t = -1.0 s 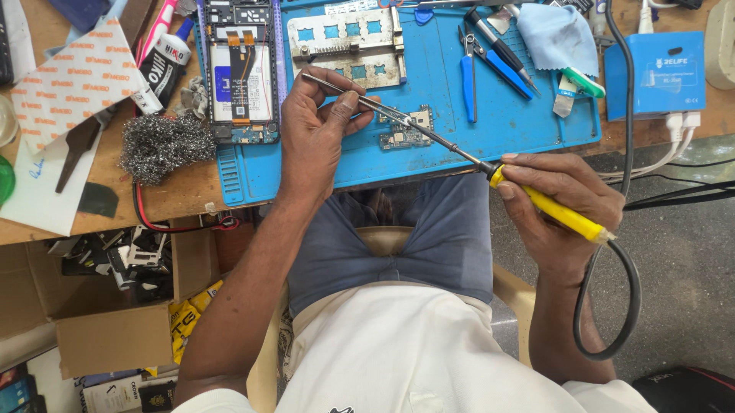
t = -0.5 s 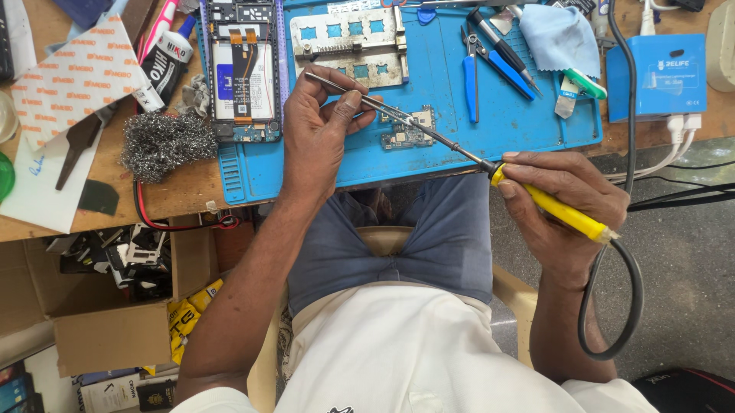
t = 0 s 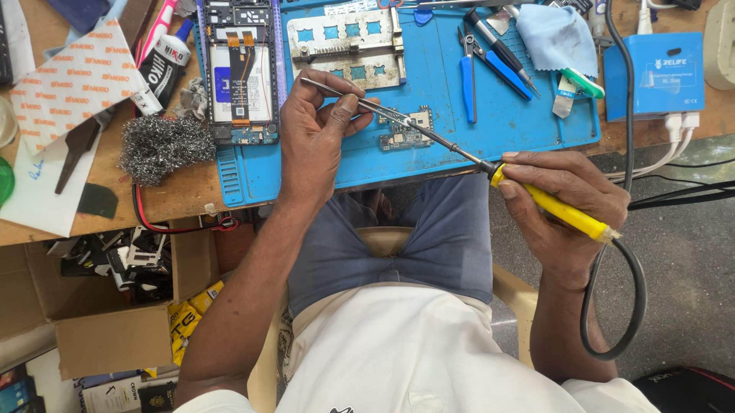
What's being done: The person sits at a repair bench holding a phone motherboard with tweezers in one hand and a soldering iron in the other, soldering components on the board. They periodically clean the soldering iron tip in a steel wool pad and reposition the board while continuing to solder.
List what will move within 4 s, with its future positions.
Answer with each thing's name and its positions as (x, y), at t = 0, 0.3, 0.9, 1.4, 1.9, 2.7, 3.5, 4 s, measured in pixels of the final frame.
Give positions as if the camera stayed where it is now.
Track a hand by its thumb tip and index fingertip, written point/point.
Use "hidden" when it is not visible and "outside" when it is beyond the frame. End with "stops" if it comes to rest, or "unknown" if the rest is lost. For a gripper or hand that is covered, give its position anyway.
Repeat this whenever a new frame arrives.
yellow-handled soldering iron: (517, 187) (524, 178) stops
right hand: (503, 178)/(513, 173) (512, 171)/(520, 167) (523, 169)/(529, 165) stops

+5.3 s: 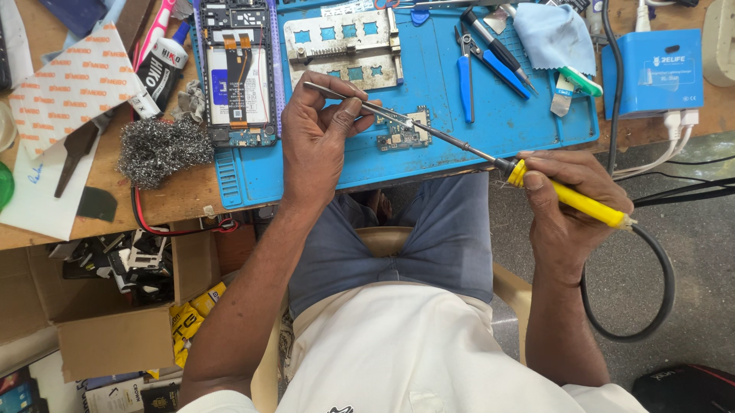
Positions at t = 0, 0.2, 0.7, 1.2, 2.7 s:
yellow-handled soldering iron: (531, 179) (530, 179) (549, 178) (576, 178) (542, 155)
metal tweezers: (356, 101) (356, 102) (355, 90) (375, 67) (360, 102)
tiny silver component: (409, 123) (409, 122) (412, 110) (424, 93) (413, 118)
left hand: (358, 103)/(353, 94) (359, 103)/(353, 94) (361, 87)/(355, 79) (376, 65)/(372, 58) (363, 103)/(357, 94)
right hand: (527, 171)/(532, 169) (527, 171)/(532, 168) (551, 171)/(555, 167) (579, 173)/(584, 169) (567, 139)/(551, 146)

